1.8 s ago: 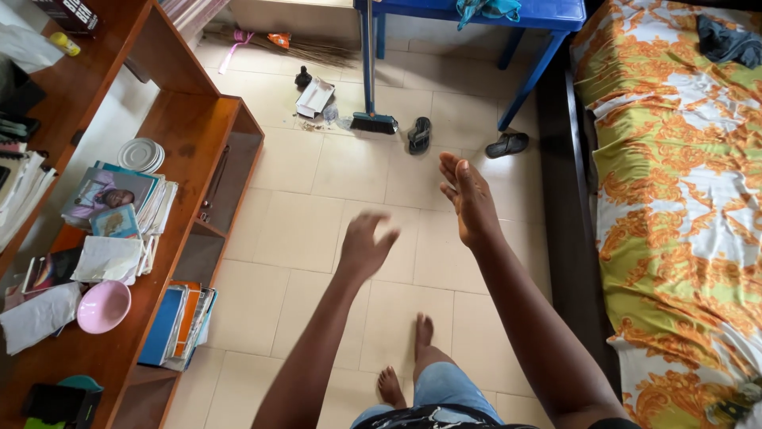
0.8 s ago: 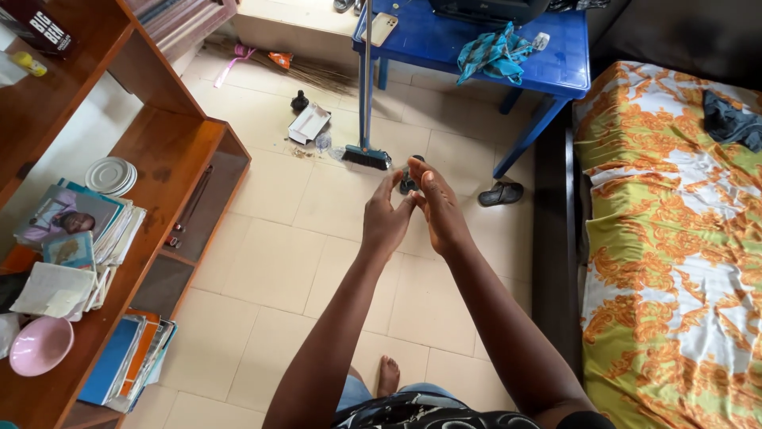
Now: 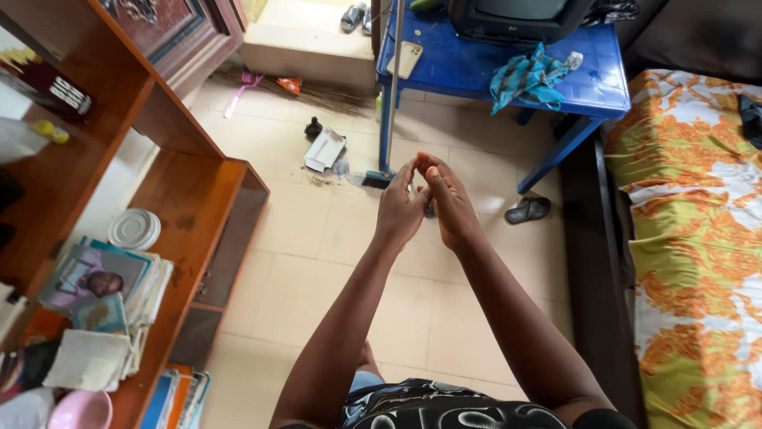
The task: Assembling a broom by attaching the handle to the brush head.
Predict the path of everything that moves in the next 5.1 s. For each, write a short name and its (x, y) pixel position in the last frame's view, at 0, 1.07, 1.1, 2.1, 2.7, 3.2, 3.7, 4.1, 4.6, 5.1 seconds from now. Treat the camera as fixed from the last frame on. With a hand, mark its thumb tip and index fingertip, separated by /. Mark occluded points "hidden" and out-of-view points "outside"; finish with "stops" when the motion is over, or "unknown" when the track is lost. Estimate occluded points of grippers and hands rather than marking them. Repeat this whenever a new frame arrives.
broom with metal handle and teal grip and brush head: (392, 95) (392, 95) (392, 95) (392, 95) (420, 52) (426, 58) (434, 78) (474, 94) (507, 175) (501, 256)
left hand: (432, 187)/(416, 156) (416, 95)/(406, 77) (417, 92)/(407, 74) (417, 50)/(410, 41) (400, 41)/(399, 34) (402, 45)/(400, 33) (416, 64)/(419, 56) (450, 77)/(450, 77) (489, 161)/(482, 160) (487, 249)/(486, 245)
right hand: (434, 170)/(422, 156) (412, 78)/(410, 73) (414, 74)/(411, 69) (419, 30)/(423, 29) outside (410, 5)/(418, 5) (414, 25)/(417, 21) (448, 36)/(454, 35) (522, 48)/(537, 49) (517, 130)/(527, 137)

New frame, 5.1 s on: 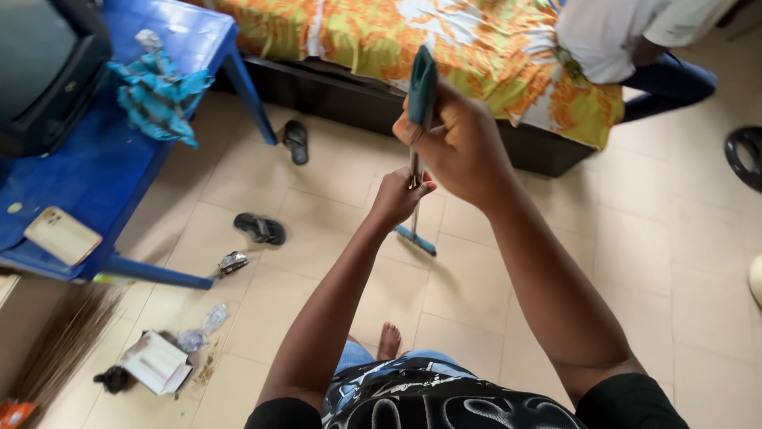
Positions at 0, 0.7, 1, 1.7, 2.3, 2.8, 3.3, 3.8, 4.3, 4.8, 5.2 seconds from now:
broom with metal handle and teal grip and brush head: (416, 169) (410, 189) (385, 212) (362, 217) (376, 220) (367, 206) (373, 219) (398, 199) (446, 159) (445, 138) (460, 143)
left hand: (434, 185)/(424, 184) (415, 213)/(421, 204) (393, 231)/(388, 224) (342, 253)/(340, 247) (364, 252)/(364, 245) (379, 226)/(379, 220) (359, 249)/(361, 243) (369, 226)/(374, 226) (447, 184)/(444, 178) (471, 160)/(464, 150) (456, 164)/(459, 164)
right hand: (398, 123)/(411, 113) (379, 194)/(393, 191) (351, 187)/(363, 186) (340, 178)/(349, 173) (323, 200)/(338, 197) (308, 228)/(324, 225) (330, 196)/(345, 196) (400, 149)/(409, 145) (448, 130)/(460, 126) (467, 120)/(483, 112) (507, 73)/(516, 68)

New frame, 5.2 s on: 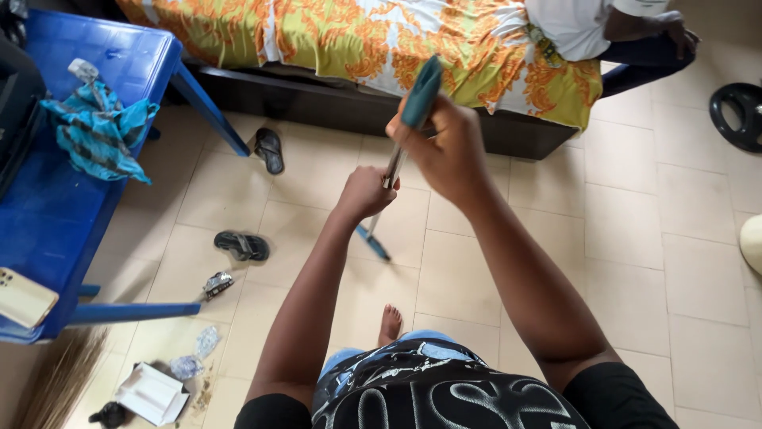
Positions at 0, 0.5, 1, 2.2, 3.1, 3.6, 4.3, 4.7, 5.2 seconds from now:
broom with metal handle and teal grip and brush head: (393, 167) (390, 165) (393, 126) (354, 65) (354, 34) (365, 11) (360, 9) (357, 28) (355, 29)
left hand: (390, 193)/(393, 191) (372, 197)/(376, 199) (387, 157)/(389, 155) (358, 109)/(361, 106) (351, 87)/(354, 84) (388, 60)/(387, 50) (379, 63)/(384, 41) (358, 77)/(363, 76) (351, 81)/(355, 82)
right hand: (392, 125)/(403, 117) (417, 104)/(423, 94) (394, 72)/(405, 66) outside outside outside outside outside outside

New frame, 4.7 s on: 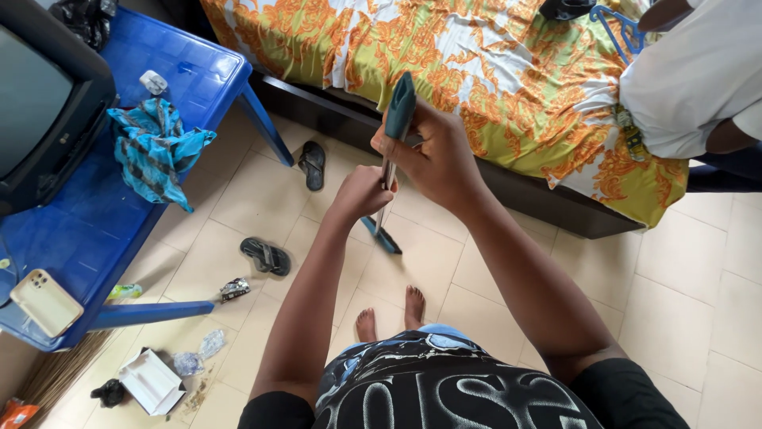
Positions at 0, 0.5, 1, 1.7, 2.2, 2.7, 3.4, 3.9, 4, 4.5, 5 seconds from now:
broom with metal handle and teal grip and brush head: (389, 170) (387, 171) (389, 167) (353, 161) (348, 151) (352, 169) (347, 164) (322, 188) (322, 186) (329, 172) (338, 165)
left hand: (386, 194)/(392, 192) (377, 199)/(381, 198) (376, 196)/(382, 193) (385, 177)/(382, 164) (364, 184)/(363, 171) (344, 200)/(350, 199) (347, 196)/(353, 189) (349, 177)/(338, 165) (348, 179)/(339, 169) (334, 192)/(337, 187) (334, 197)/(337, 193)
right hand: (378, 138)/(386, 127) (383, 131)/(397, 125) (393, 121)/(405, 115) (340, 178)/(354, 163) (331, 161)/(342, 149) (352, 126)/(356, 113) (325, 166)/(330, 158) (305, 205)/(307, 189) (303, 202)/(306, 184) (309, 162)/(314, 152) (338, 121)/(339, 108)

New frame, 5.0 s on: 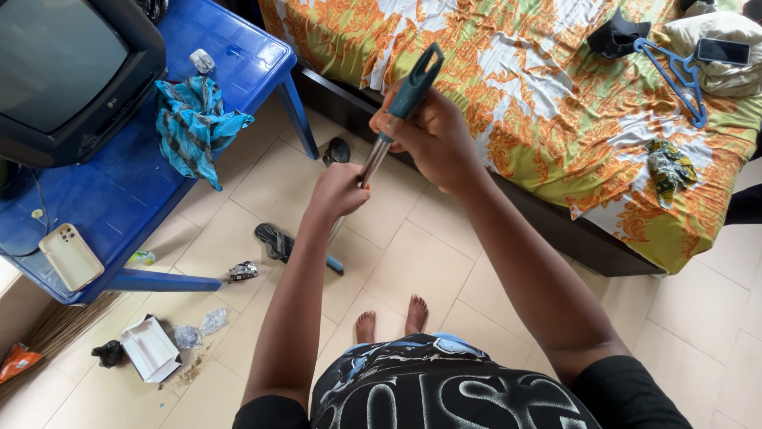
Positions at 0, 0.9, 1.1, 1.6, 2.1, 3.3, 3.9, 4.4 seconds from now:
broom with metal handle and teal grip and brush head: (374, 161) (412, 143) (422, 142) (405, 166) (378, 157) (302, 28) outside (228, 15)
left hand: (361, 192)/(364, 189) (437, 171)/(436, 160) (430, 183)/(437, 160) (396, 198)/(397, 195) (363, 197)/(368, 198) (324, 83)/(314, 78) (302, 48)/(292, 53) (271, 67)/(261, 66)
right hand: (386, 117)/(389, 104) (411, 159)/(438, 143) (420, 147)/(445, 136) (408, 127)/(422, 114) (386, 104)/(393, 92) outside outside outside

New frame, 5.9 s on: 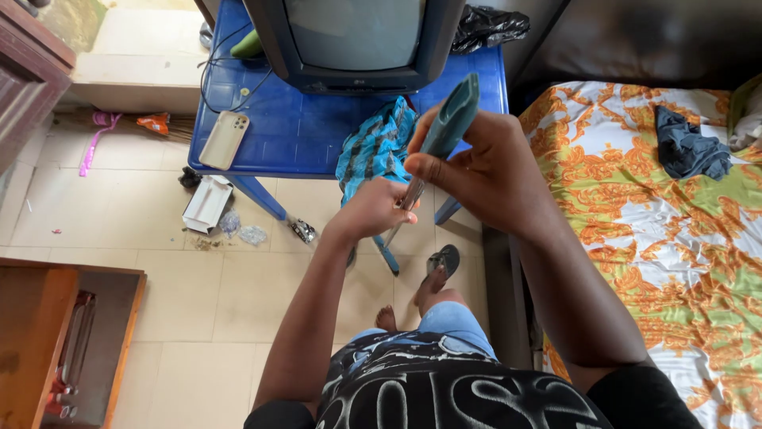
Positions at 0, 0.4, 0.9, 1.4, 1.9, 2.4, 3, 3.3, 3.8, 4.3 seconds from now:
broom with metal handle and teal grip and brush head: (412, 194) (409, 190) (408, 193) (410, 194) (409, 194) (406, 196) (412, 193) (431, 182) (460, 185) (468, 185)
left hand: (413, 220)/(409, 210) (412, 218)/(409, 206) (410, 219)/(408, 208) (414, 221)/(411, 209) (412, 221)/(410, 209) (412, 216)/(407, 204) (418, 212)/(412, 201) (432, 205)/(422, 198) (454, 208)/(443, 198) (461, 213)/(453, 203)
right hand: (410, 160)/(416, 145) (409, 158)/(415, 142) (407, 163)/(415, 151) (411, 161)/(416, 143) (409, 163)/(417, 147) (403, 170)/(412, 142) (409, 165)/(416, 140) (441, 153)/(444, 123) (485, 153)/(486, 125) (492, 148)/(493, 121)

